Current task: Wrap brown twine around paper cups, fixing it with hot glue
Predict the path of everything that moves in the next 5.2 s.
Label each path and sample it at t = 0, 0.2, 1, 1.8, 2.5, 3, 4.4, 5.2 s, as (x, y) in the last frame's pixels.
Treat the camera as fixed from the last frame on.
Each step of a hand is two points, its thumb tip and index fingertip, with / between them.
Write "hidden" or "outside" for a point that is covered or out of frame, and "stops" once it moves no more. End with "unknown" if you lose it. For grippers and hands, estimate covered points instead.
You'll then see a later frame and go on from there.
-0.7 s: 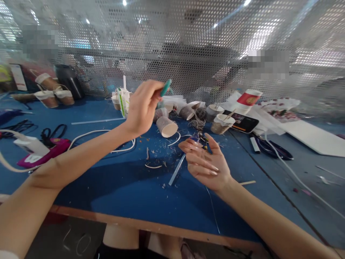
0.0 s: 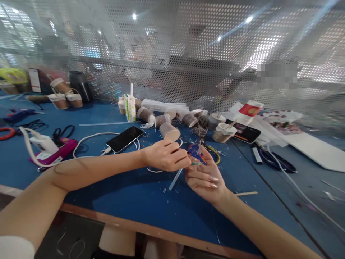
small teal utility knife: (194, 161) (195, 159) hidden (190, 166) (180, 144) (186, 159) (179, 156) (184, 152)
left hand: (190, 158)/(179, 158) (189, 156)/(180, 157) (176, 132)/(169, 134) (184, 163)/(175, 163) (179, 148)/(174, 149) (181, 158)/(179, 161) (178, 156)/(174, 161) (179, 152)/(178, 155)
right hand: (197, 146)/(196, 157) (195, 146)/(195, 157) (197, 146)/(197, 159) (194, 146)/(189, 159) (195, 145)/(189, 156) stops

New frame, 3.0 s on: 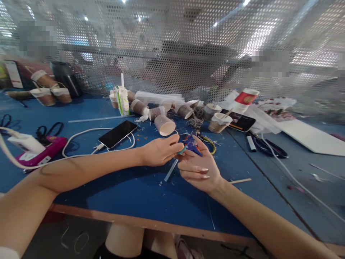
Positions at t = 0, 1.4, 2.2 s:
small teal utility knife: (182, 151) (175, 148) (180, 143)

